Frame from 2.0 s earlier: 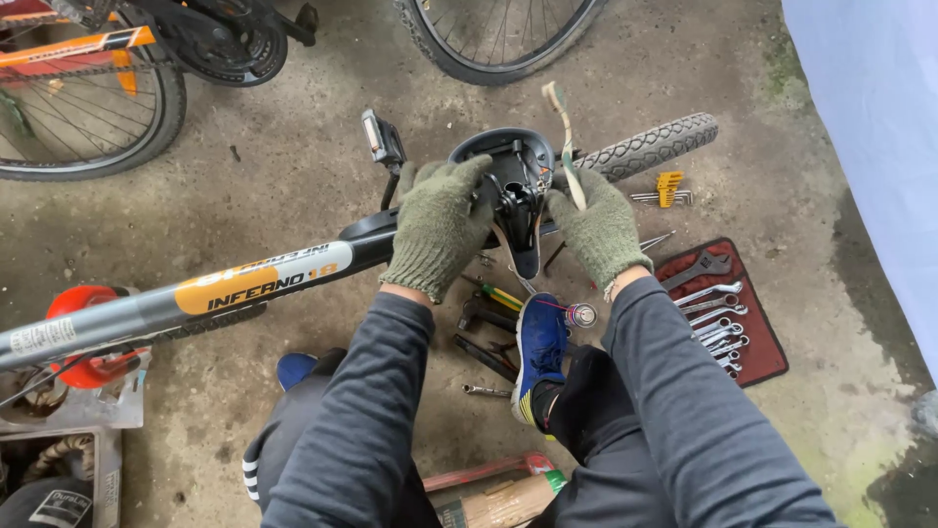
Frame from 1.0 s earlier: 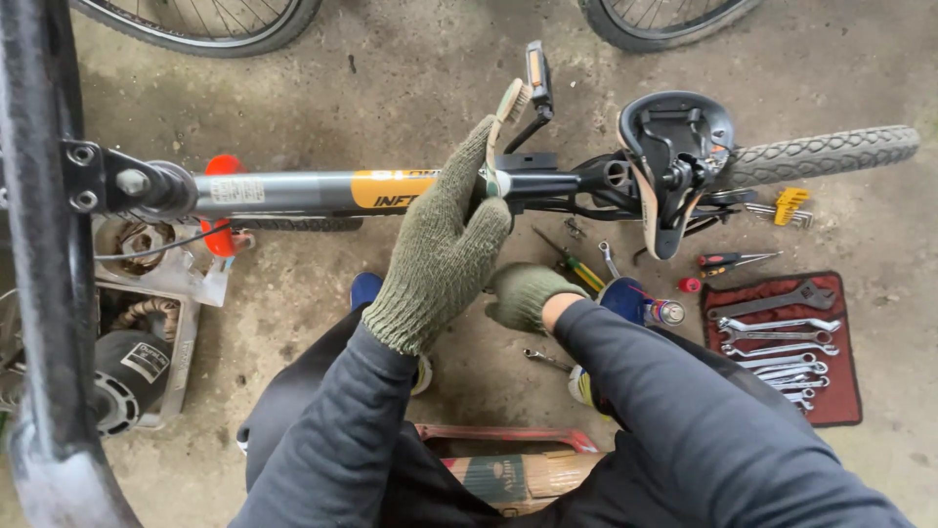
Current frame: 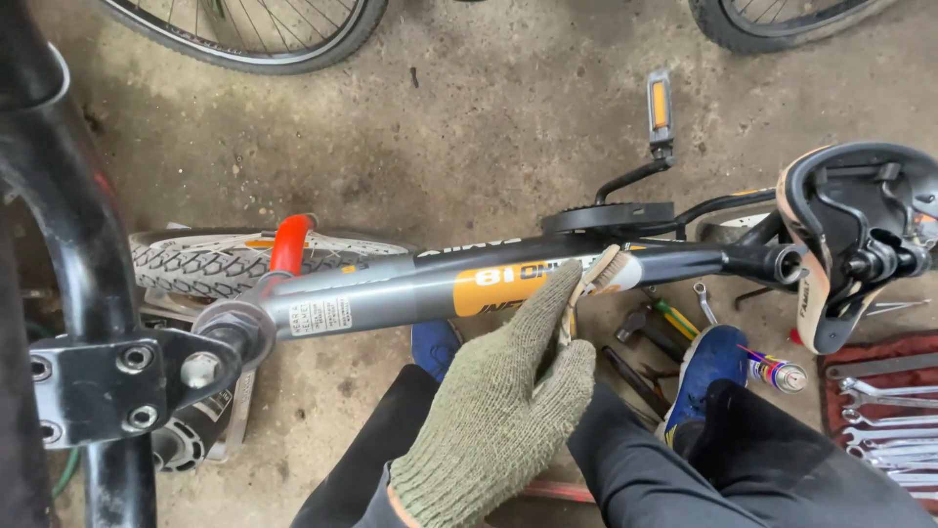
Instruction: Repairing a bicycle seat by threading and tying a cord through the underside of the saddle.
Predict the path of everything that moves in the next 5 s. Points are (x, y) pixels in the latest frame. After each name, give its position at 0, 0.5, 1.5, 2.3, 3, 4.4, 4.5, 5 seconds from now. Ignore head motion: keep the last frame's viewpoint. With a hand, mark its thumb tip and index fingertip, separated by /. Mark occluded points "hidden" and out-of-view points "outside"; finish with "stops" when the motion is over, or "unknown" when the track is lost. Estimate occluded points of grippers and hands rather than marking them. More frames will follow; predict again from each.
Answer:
old white and green toothbrush: (573, 305) (585, 320) (750, 393) (782, 334) (813, 319) (743, 320) (726, 350) (757, 326)
small metal saddle clamp piece: hidden hidden (851, 369) (898, 298) (721, 183) (727, 236) (727, 240) hidden
left hand: (582, 366)/(575, 269) (588, 376)/(602, 280) (868, 388)/(815, 303) (921, 320)/(828, 230) (713, 200)/(668, 145) (721, 236)/(715, 195) (683, 267)/(697, 216) (730, 286)/(741, 223)
right hand: (517, 346)/(513, 335) (504, 348)/(488, 334) (826, 400)/(853, 359) (786, 422)/(845, 299) (825, 411)/(808, 350) (733, 419)/(748, 324) (718, 464)/(728, 380) (750, 433)/(763, 346)

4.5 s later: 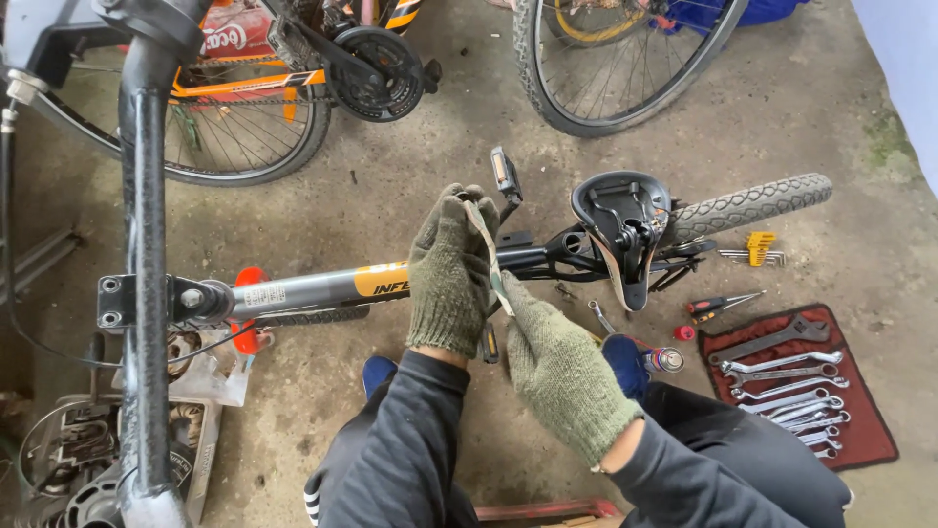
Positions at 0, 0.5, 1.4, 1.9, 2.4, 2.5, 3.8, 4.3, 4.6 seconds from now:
old white and green toothbrush: (494, 261) (509, 246) (506, 250) (492, 266) (497, 256) (488, 273) (499, 263) (502, 257) (509, 249)
left hand: (444, 211)/(455, 190) (477, 220)/(488, 195) (466, 221)/(477, 197) (444, 217)/(454, 195) (456, 198)/(460, 192) (445, 218)/(451, 197) (451, 219)/(459, 197) (463, 220)/(472, 197) (465, 220)/(476, 196)
right hand: (513, 337)/(499, 278) (528, 314)/(517, 258) (524, 315)/(514, 257) (511, 334)/(496, 273) (511, 314)/(506, 259) (502, 347)/(493, 290) (519, 332)/(508, 277) (521, 325)/(507, 269) (524, 323)/(516, 262)

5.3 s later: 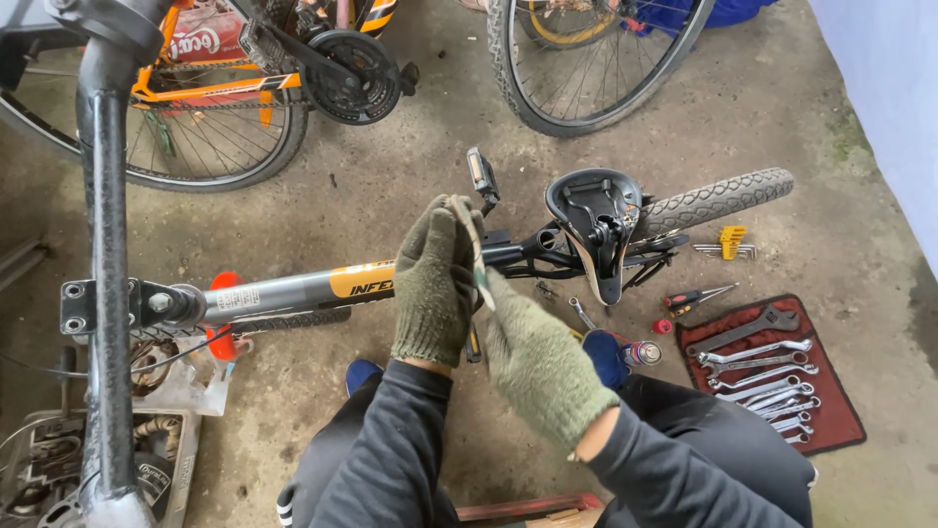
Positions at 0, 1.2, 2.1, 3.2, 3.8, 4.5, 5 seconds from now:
left hand: (436, 205)/(442, 194) (441, 222)/(444, 199) (423, 198)/(426, 187) (449, 218)/(447, 198) stops

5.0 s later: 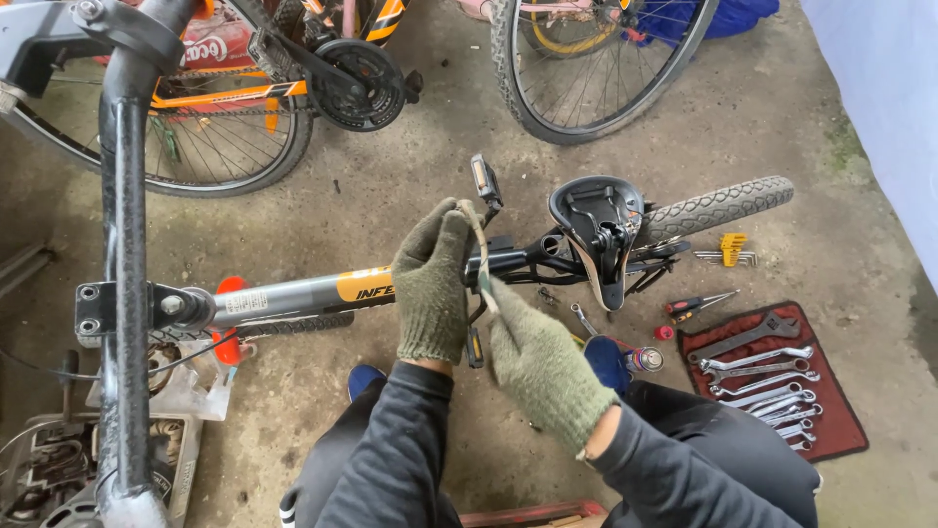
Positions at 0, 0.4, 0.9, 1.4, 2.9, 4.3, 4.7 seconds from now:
left hand: (447, 218)/(446, 205) (454, 228)/(451, 206) (459, 233)/(459, 212) (440, 216)/(445, 204) (456, 234)/(459, 214) (449, 233)/(456, 210) (456, 232)/(467, 209)

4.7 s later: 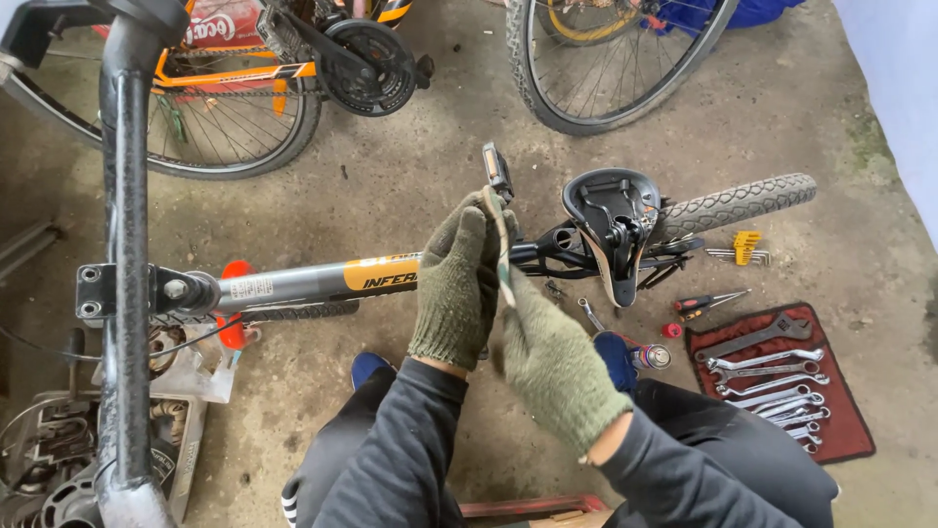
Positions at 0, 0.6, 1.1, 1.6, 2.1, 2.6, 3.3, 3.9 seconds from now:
old white and green toothbrush: (504, 249) (491, 265) (496, 259) (489, 272) (499, 258) (493, 267) (510, 251) (511, 253)
left hand: (470, 222)/(481, 197) (439, 215)/(451, 190) (461, 221)/(480, 197) (442, 219)/(455, 195) (473, 225)/(482, 199) (446, 218)/(458, 199) (483, 221)/(483, 196) (476, 199)/(482, 182)
right hand: (511, 319)/(505, 267) (509, 348)/(497, 284) (505, 337)/(491, 296) (505, 346)/(492, 296) (509, 333)/(499, 304) (514, 354)/(503, 317) (515, 324)/(506, 290) (509, 330)/(510, 281)

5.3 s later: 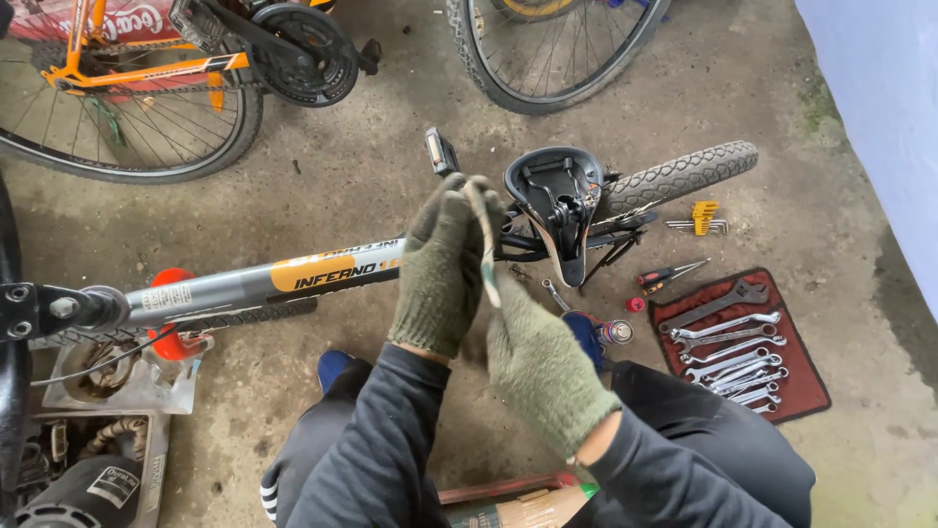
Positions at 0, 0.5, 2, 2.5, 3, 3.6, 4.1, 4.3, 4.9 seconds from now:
old white and green toothbrush: (488, 248) (487, 252) (490, 255) (486, 257) (483, 253) (484, 325) (499, 360) hidden hidden
small metal saddle clamp piece: hidden hidden (465, 185) (438, 190) (429, 194) (419, 183) (458, 202) (490, 211) (556, 207)
left hand: (447, 209)/(462, 184) (449, 207)/(464, 181) (452, 204)/(453, 174) (409, 197)/(426, 167) (401, 196)/(417, 179) (404, 186)/(404, 178) (445, 201)/(444, 183) (469, 215)/(473, 185) (567, 224)/(553, 186)
right hand: (494, 323)/(489, 276) (497, 340)/(491, 305) (499, 338)/(486, 276) (499, 334)/(483, 285) (503, 326)/(490, 282) (520, 336)/(505, 314) (505, 362)/(501, 326) (531, 303)/(527, 271) (570, 250)/(563, 207)

